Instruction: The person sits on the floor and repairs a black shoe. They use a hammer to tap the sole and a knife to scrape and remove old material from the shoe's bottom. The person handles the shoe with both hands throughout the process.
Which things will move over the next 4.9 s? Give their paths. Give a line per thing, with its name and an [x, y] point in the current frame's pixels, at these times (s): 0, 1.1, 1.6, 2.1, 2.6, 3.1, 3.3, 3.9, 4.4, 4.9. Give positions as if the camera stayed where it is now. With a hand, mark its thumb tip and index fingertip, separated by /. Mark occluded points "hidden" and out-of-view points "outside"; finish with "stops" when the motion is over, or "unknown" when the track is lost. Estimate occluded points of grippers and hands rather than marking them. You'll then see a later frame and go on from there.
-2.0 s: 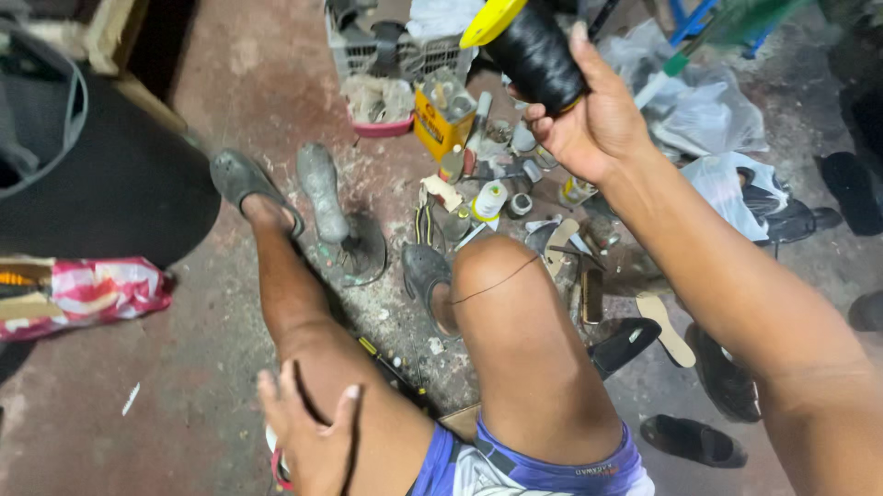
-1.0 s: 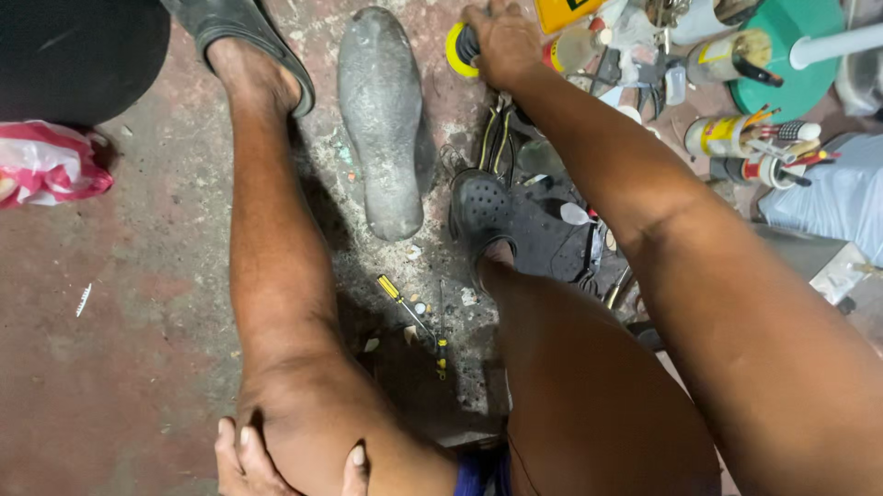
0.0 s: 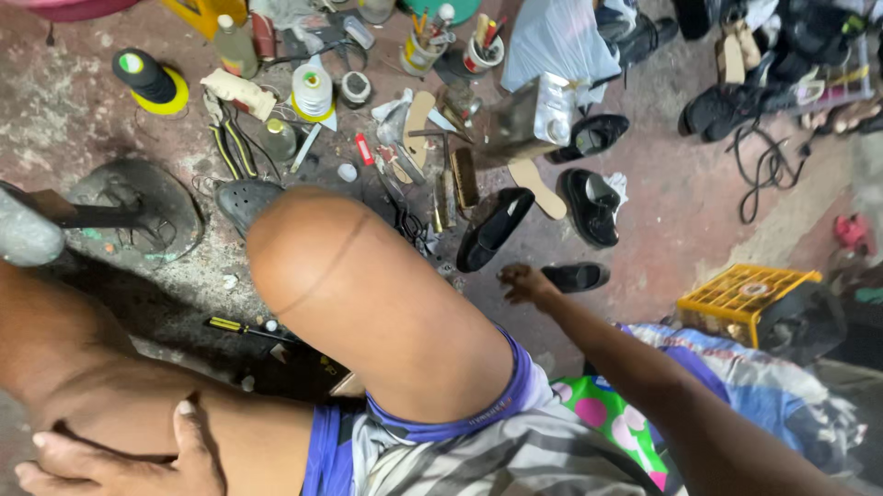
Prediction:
black heeled shoe: [494, 229] [534, 229] [433, 205] [155, 397] [182, 350] [194, 334] [146, 334] hidden hidden hidden
black heeled shoe: [575, 277] [575, 277] [575, 277] [575, 277] [575, 277] [575, 277] [575, 277] [592, 273] [540, 209] [365, 221]
left hand: [190, 402]/[43, 450] [180, 409]/[197, 414] [251, 405]/[262, 345] outside [14, 439]/outside [81, 359]/[64, 361] [86, 338]/[56, 337] [218, 304]/[190, 294] [162, 291]/[161, 285] outside
right hand: [495, 273]/[498, 272] [582, 208]/[557, 206] [564, 233]/[483, 244] [211, 365]/[243, 365] outside [502, 219]/[486, 192] [529, 213]/[532, 210] [567, 251]/[568, 257] [624, 229]/[608, 222] [502, 207]/[402, 190]

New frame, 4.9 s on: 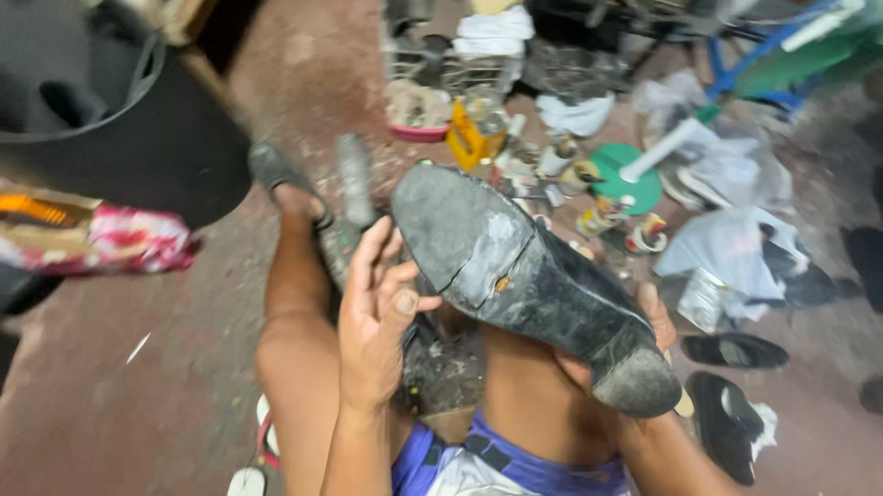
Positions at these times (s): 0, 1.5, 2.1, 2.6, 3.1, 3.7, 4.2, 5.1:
black heeled shoe: [531, 287] [397, 276] [388, 282] [400, 297] [414, 310] [390, 294] [392, 295] [432, 306]
left hand: [411, 289]/[382, 227] [370, 287]/[336, 244] [371, 288]/[340, 243] [375, 296]/[356, 254] [395, 306]/[379, 272] [371, 289]/[349, 268] [376, 297]/[355, 268] [426, 330]/[402, 263]
right hand: [655, 287]/[593, 253] [455, 324]/[448, 304] [439, 332]/[448, 324] [439, 302]/[438, 286] [423, 309]/[416, 308] [421, 333]/[414, 269] [419, 335]/[408, 291] [441, 293]/[431, 300]

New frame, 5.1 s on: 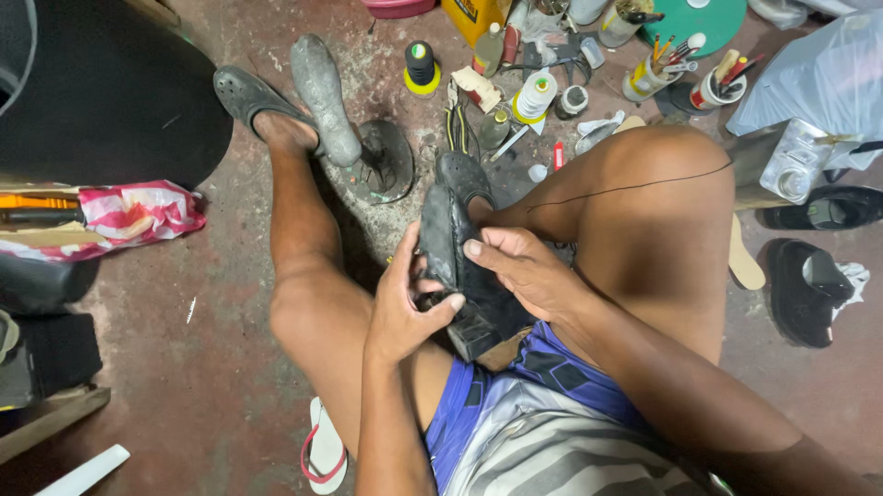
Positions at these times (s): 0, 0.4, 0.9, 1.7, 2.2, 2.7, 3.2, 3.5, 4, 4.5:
black heeled shoe: [464, 269] [460, 280] [458, 281] [474, 289] [476, 276] [465, 253] stops
left hand: [460, 299]/[420, 219] [432, 270]/[412, 218] [440, 264]/[413, 222] [439, 256]/[427, 230] [456, 255]/[439, 224] [457, 272]/[454, 229] [461, 266]/[451, 225] [460, 267]/[448, 224] stops
right hand: [472, 249]/[461, 258] [461, 269]/[452, 277] [468, 242]/[448, 265] [488, 225]/[457, 234] [490, 211]/[459, 218] [487, 221]/[468, 216] [490, 243]/[469, 223] stops

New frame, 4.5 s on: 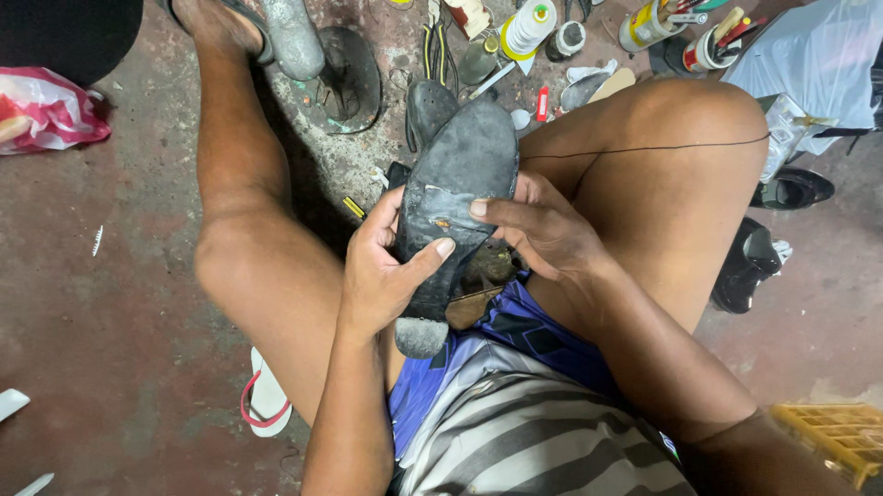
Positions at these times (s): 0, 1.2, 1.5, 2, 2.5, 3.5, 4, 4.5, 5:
black heeled shoe: [454, 218] [447, 218] [452, 202] [431, 236] [432, 235] [422, 238] [422, 238] [418, 234] [438, 218]
left hand: [451, 244]/[435, 190] [435, 249]/[425, 182] [451, 269]/[380, 155] [421, 235]/[387, 174] [419, 248]/[396, 196] [424, 233]/[395, 194] [404, 224]/[406, 193] [362, 219]/[381, 236] [419, 222]/[419, 190]
right hand: [479, 209]/[455, 193] [512, 205]/[462, 189] [474, 227]/[453, 215] [440, 246]/[463, 203] [433, 241]/[438, 175] [433, 253]/[430, 208] [435, 245]/[429, 213] [441, 245]/[426, 205] [444, 225]/[447, 208]

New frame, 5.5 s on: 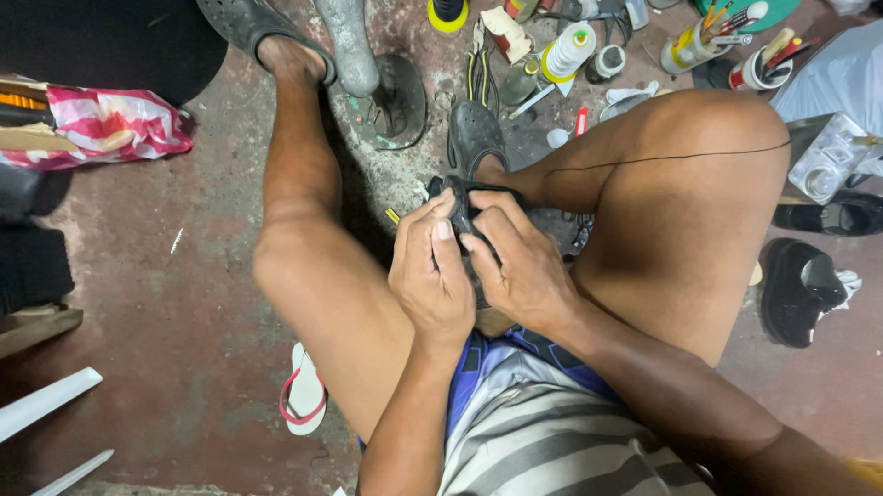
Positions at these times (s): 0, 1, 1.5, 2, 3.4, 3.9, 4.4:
black heeled shoe: [466, 223] [481, 220] [548, 174] [561, 177] [463, 113] [478, 109] [537, 133]
worn black rubber sole piece: hidden [386, 220] [406, 263] [475, 277] [449, 291] [467, 275] [443, 275]
left hand: [437, 223]/[447, 204] [322, 204]/[341, 194] [395, 206]/[409, 201] [488, 231]/[482, 244] [461, 230]/[477, 244] [466, 224]/[485, 239] [434, 225]/[432, 225]
right hand: [470, 241]/[476, 227] [504, 206]/[499, 211] [643, 136]/[594, 117] [680, 126]/[618, 111] [471, 238]/[476, 225] [491, 222]/[501, 209] [590, 175]/[595, 172]

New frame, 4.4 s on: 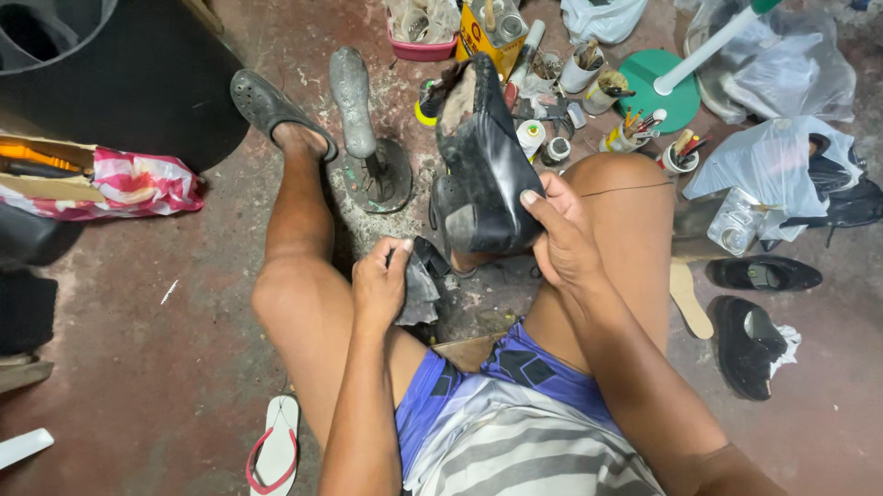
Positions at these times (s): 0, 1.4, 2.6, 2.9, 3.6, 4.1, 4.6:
black heeled shoe: [486, 165] [416, 208] [399, 222] [425, 302] [401, 262] [346, 264] [321, 232]
left hand: [408, 246]/[406, 248] [441, 267]/[432, 237] [297, 261]/[312, 218] [381, 238]/[422, 224] [385, 227]/[384, 197] [338, 241]/[343, 242] [294, 213]/[316, 207]
right hand: [527, 196]/[531, 194] [488, 223]/[452, 205] [487, 234]/[446, 177] [481, 258]/[420, 233] [611, 205]/[600, 166] [638, 195]/[651, 193] [582, 329]/[600, 310]

